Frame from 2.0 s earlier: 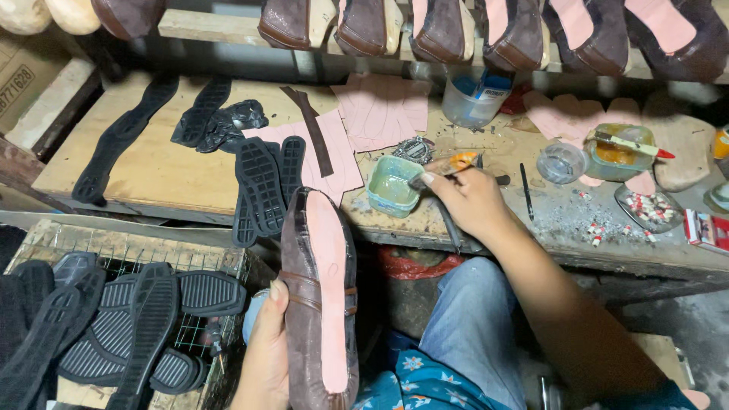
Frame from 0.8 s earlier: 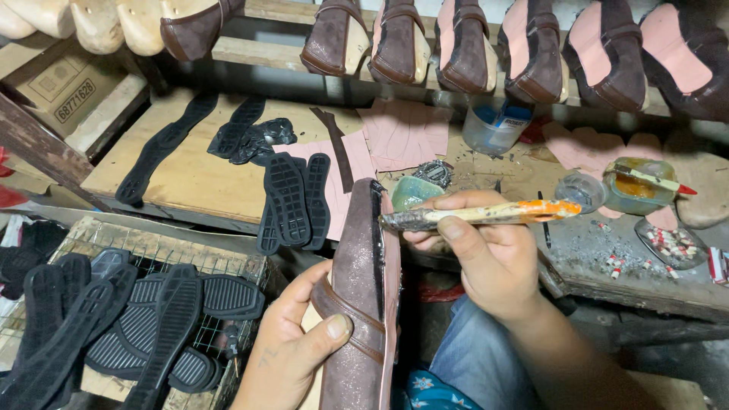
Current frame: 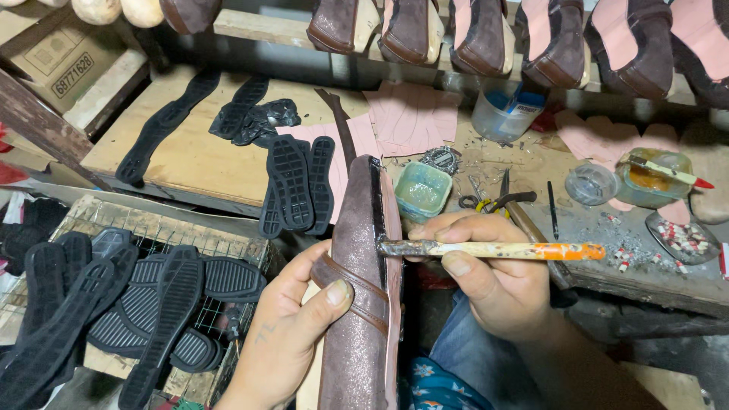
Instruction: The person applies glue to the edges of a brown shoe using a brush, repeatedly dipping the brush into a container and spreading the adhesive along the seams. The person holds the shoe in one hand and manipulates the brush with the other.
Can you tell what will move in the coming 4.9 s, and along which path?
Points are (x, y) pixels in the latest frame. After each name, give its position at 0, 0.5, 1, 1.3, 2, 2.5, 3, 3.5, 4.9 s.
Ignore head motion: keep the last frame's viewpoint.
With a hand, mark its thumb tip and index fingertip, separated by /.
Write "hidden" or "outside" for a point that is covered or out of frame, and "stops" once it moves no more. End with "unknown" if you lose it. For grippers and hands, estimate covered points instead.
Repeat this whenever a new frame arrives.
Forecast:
brown shoe with pink insole: (360, 287) (360, 287) (357, 283) (354, 275) (350, 274) (353, 267) (353, 279) (357, 281) (367, 298)
glue brush with orange-tipped handle: (490, 249) (497, 271) (502, 286) (497, 311) (500, 323) (495, 276) (500, 325) (493, 307) (511, 217)
left hand: (346, 286)/(357, 251) (343, 285)/(346, 242) (340, 292)/(334, 235) (333, 288)/(329, 231) (329, 287)/(325, 230) (352, 310)/(323, 235) (329, 280)/(333, 236) (329, 275)/(339, 239) (336, 295)/(361, 252)
right hand: (454, 260)/(450, 239) (458, 284)/(454, 262) (458, 297)/(453, 274) (454, 316)/(451, 292) (454, 330)/(452, 304) (452, 294)/(448, 278) (459, 325)/(460, 300) (453, 313)/(446, 292) (477, 230)/(476, 217)

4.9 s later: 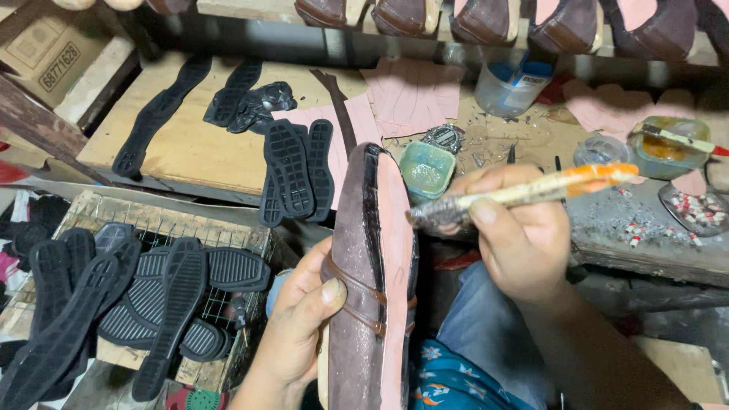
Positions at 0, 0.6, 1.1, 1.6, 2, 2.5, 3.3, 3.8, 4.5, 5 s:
brown shoe with pink insole: (369, 285) (365, 264) (353, 252) (360, 259) (366, 262) (365, 263) (356, 258) (351, 260) (328, 305) (299, 318)
glue brush with orange-tipped handle: (518, 195) (464, 211) (485, 283) (493, 296) (496, 296) (506, 339) (489, 336) (488, 362) (443, 153) (452, 147)
left hand: (337, 284)/(362, 237) (336, 245)/(351, 220) (330, 239)/(331, 211) (337, 244)/(343, 211) (346, 255)/(349, 215) (348, 260)/(346, 216) (339, 254)/(339, 211) (331, 251)/(336, 213) (304, 296)/(331, 286) (215, 362)/(264, 319)
right hand: (481, 210)/(481, 197) (441, 221)/(436, 215) (443, 293)/(448, 278) (451, 313)/(455, 286) (458, 322)/(462, 295) (452, 339)/(465, 308) (441, 338)/(450, 311) (445, 372)/(452, 336) (431, 167)/(441, 157) (438, 156)/(450, 144)

